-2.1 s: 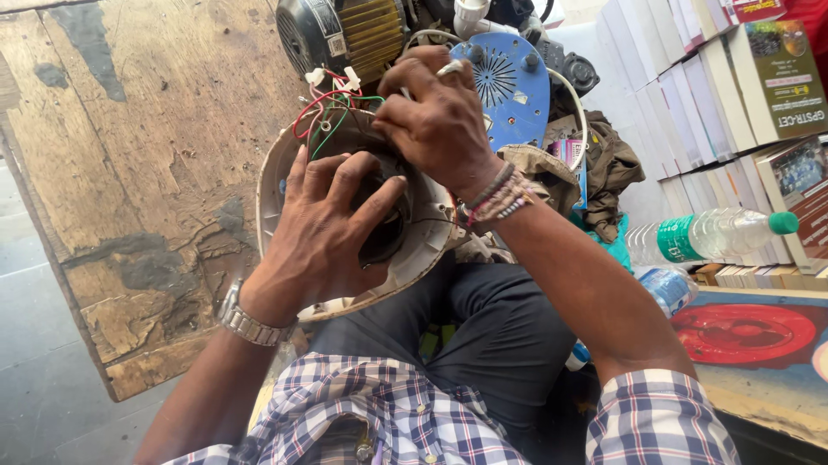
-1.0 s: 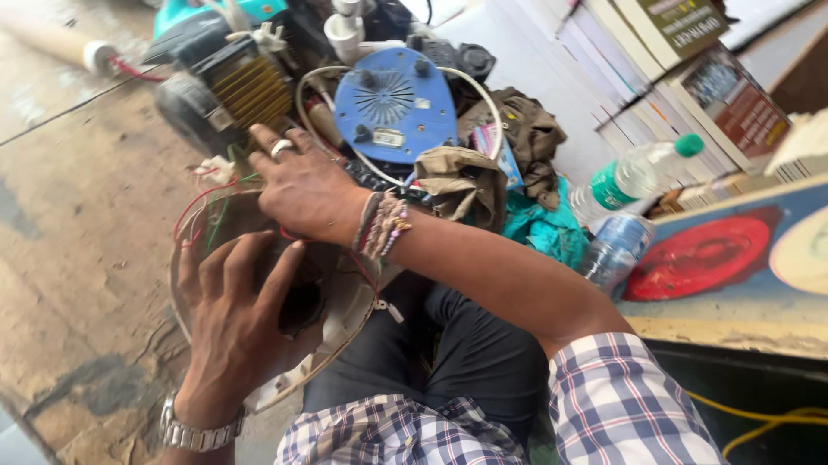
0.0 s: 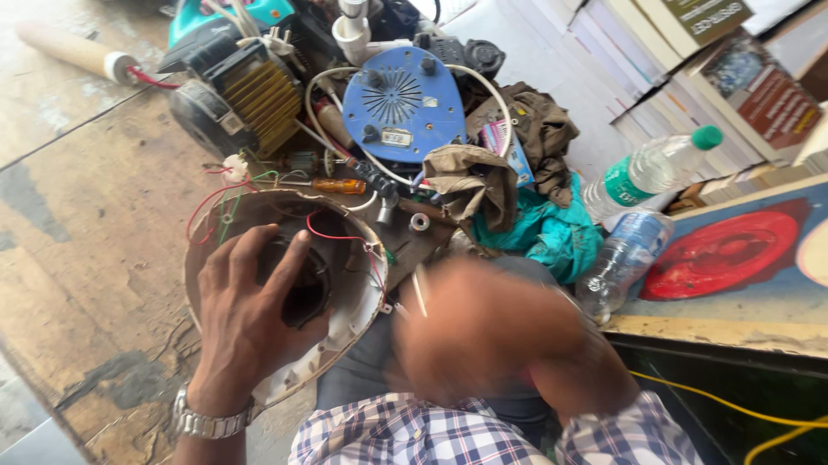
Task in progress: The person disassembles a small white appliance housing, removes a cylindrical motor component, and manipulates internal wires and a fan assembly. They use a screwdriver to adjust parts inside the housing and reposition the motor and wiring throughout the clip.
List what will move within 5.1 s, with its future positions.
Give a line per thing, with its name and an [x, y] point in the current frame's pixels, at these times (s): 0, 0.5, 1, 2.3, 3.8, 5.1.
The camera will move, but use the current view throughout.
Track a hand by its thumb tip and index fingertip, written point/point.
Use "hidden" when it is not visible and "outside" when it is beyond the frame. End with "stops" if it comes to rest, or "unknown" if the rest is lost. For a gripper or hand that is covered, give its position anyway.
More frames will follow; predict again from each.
white appliance housing with motor fan: [286, 294] [294, 288] [292, 279] [295, 266] [288, 280] [290, 243]
left hand: [318, 310]/[305, 237] [322, 314]/[311, 238] [325, 311]/[313, 231] [312, 294]/[304, 189] [323, 293]/[307, 211] [335, 251]/[297, 167]
right hand: [429, 388]/[437, 369] [470, 383]/[477, 369] [383, 239]/[369, 210] [370, 222]/[357, 194] [368, 239]/[356, 203] [367, 202]/[352, 178]

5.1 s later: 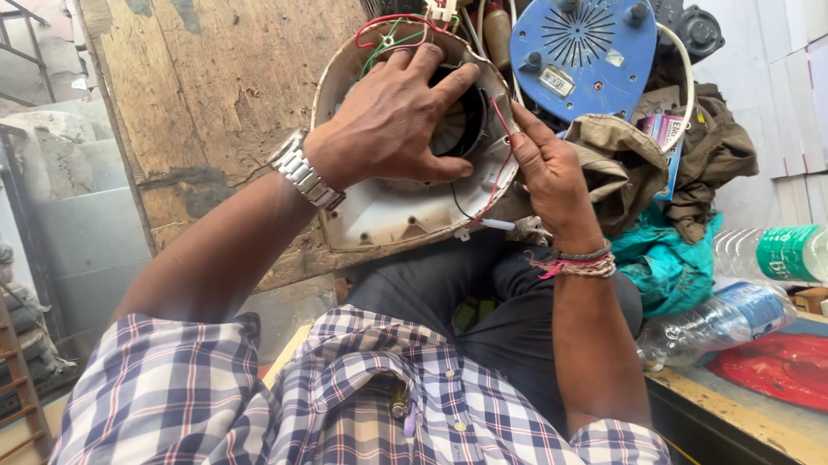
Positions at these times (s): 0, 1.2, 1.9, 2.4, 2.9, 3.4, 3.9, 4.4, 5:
white appliance housing with motor fan: [417, 142] [424, 144] [421, 144] [416, 155] [415, 155] [414, 154] [415, 152] [418, 170] [421, 186]
left hand: [461, 172]/[470, 65] [448, 180]/[480, 69] [471, 176]/[467, 59] [480, 175]/[448, 63] [484, 174]/[449, 68] [481, 173]/[444, 59] [478, 173]/[434, 60] [412, 130]/[366, 46] [386, 155]/[369, 76]
right hand: [512, 137]/[505, 105] [522, 132]/[510, 98] [519, 133]/[512, 99] [521, 120]/[504, 93] [520, 133]/[508, 106] [520, 133]/[510, 102] [520, 133]/[513, 103] [513, 163]/[510, 130] [506, 171]/[506, 134]

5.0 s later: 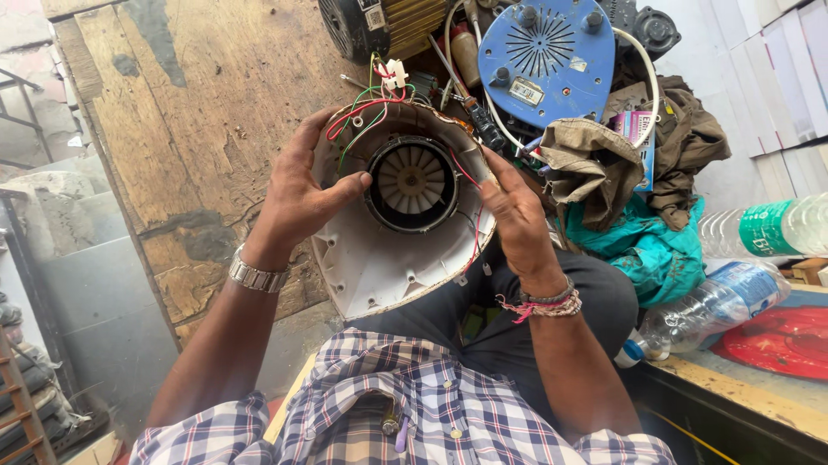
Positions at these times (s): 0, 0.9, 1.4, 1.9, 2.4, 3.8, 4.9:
white appliance housing with motor fan: [404, 207] [408, 245] [409, 233] [415, 170] [414, 171] [407, 169] [385, 168]
left hand: [366, 181]/[342, 110] [375, 246]/[349, 167] [377, 218]/[351, 143] [384, 136]/[355, 81] [376, 136]/[336, 80] [377, 125]/[353, 68] [386, 127]/[391, 52]
right hand: [483, 183]/[480, 148] [449, 257]/[473, 189] [457, 231]/[488, 184] [453, 134]/[467, 79] [488, 147]/[494, 109] [525, 137]/[532, 129] [509, 212]/[496, 211]

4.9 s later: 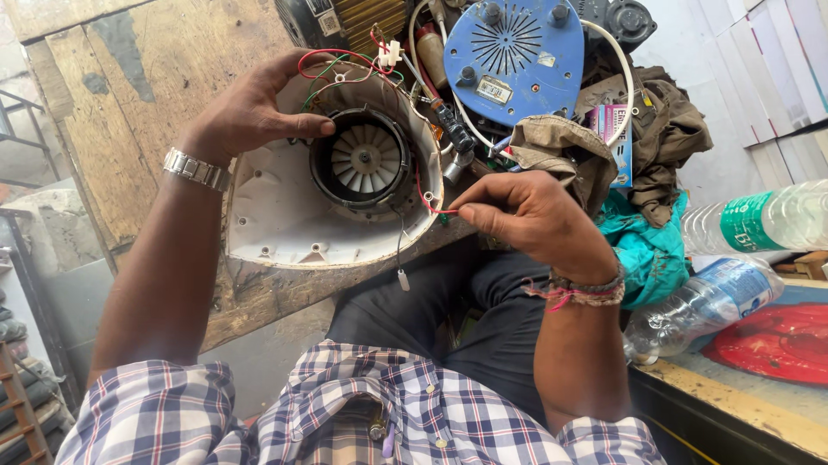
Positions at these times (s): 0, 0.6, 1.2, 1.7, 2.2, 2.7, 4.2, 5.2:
white appliance housing with motor fan: [342, 174] [341, 173] [340, 167] [342, 168] [380, 174] [388, 175] [385, 173] [370, 183]
bundle of colored wires with white connectors: [378, 59] [378, 59] [378, 59] [378, 59] [378, 59] [378, 59] [313, 21] [365, 91]
left hand: [336, 132]/[341, 55] [340, 132]/[344, 52] [341, 104]/[346, 58] [344, 105]/[340, 66] [317, 113]/[302, 105] [320, 133]/[306, 98] [287, 1]/[296, 1] [364, 92]/[360, 71]
right hand: [464, 214]/[454, 214] [502, 147]/[486, 150] [410, 251]/[400, 251] [421, 206]/[416, 194] [445, 185]/[455, 144] [504, 119]/[505, 90] [462, 142]/[470, 97] [366, 132]/[383, 56]

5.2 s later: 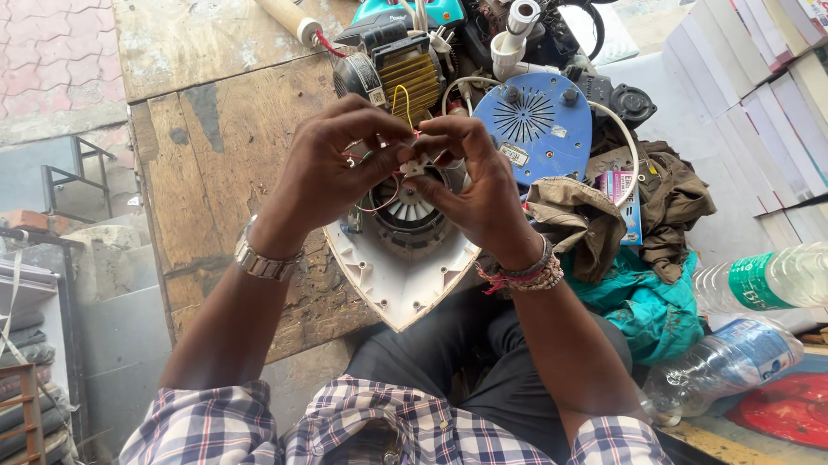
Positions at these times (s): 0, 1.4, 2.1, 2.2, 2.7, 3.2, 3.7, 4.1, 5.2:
bundle of colored wires with white connectors: [406, 152] [405, 138] [339, 108] [319, 115] [338, 136] [371, 152] [397, 183] [370, 131] [334, 148]
left hand: [406, 154]/[404, 137] [404, 145]/[400, 129] [318, 58]/[317, 57] [291, 60]/[294, 60] [314, 114]/[316, 99] [343, 159]/[343, 140] [391, 220]/[386, 184] [359, 91]/[367, 88] [290, 125]/[287, 119]
right hand: [405, 185]/[424, 127] [425, 160]/[422, 116] [473, 124]/[470, 100] [476, 136]/[473, 115] [383, 219]/[366, 204] [420, 162]/[412, 141] [421, 155]/[419, 143] [401, 116]/[382, 70] [380, 120]/[357, 115]

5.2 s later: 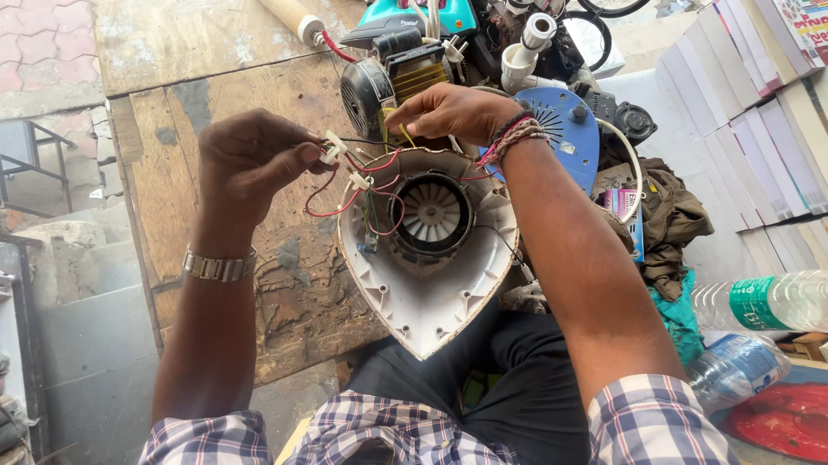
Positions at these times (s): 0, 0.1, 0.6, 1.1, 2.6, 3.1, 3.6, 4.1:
bundle of colored wires with white connectors: [349, 163] [343, 159] [341, 154] [395, 159] [406, 156] [401, 155] [404, 157] [397, 153]
left hand: [313, 142]/[310, 137] [300, 127]/[296, 125] [300, 118]/[306, 124] [394, 199]/[372, 158] [436, 214]/[435, 207] [424, 207]/[431, 183] [448, 240]/[452, 230] [450, 251]/[434, 172]
right hand: [395, 133]/[370, 126] [399, 108]/[383, 95] [566, 64]/[568, 39] [552, 127]/[545, 118] [479, 244]/[482, 224] [476, 241]/[477, 224] [484, 241]/[484, 223] [533, 207]/[527, 198]

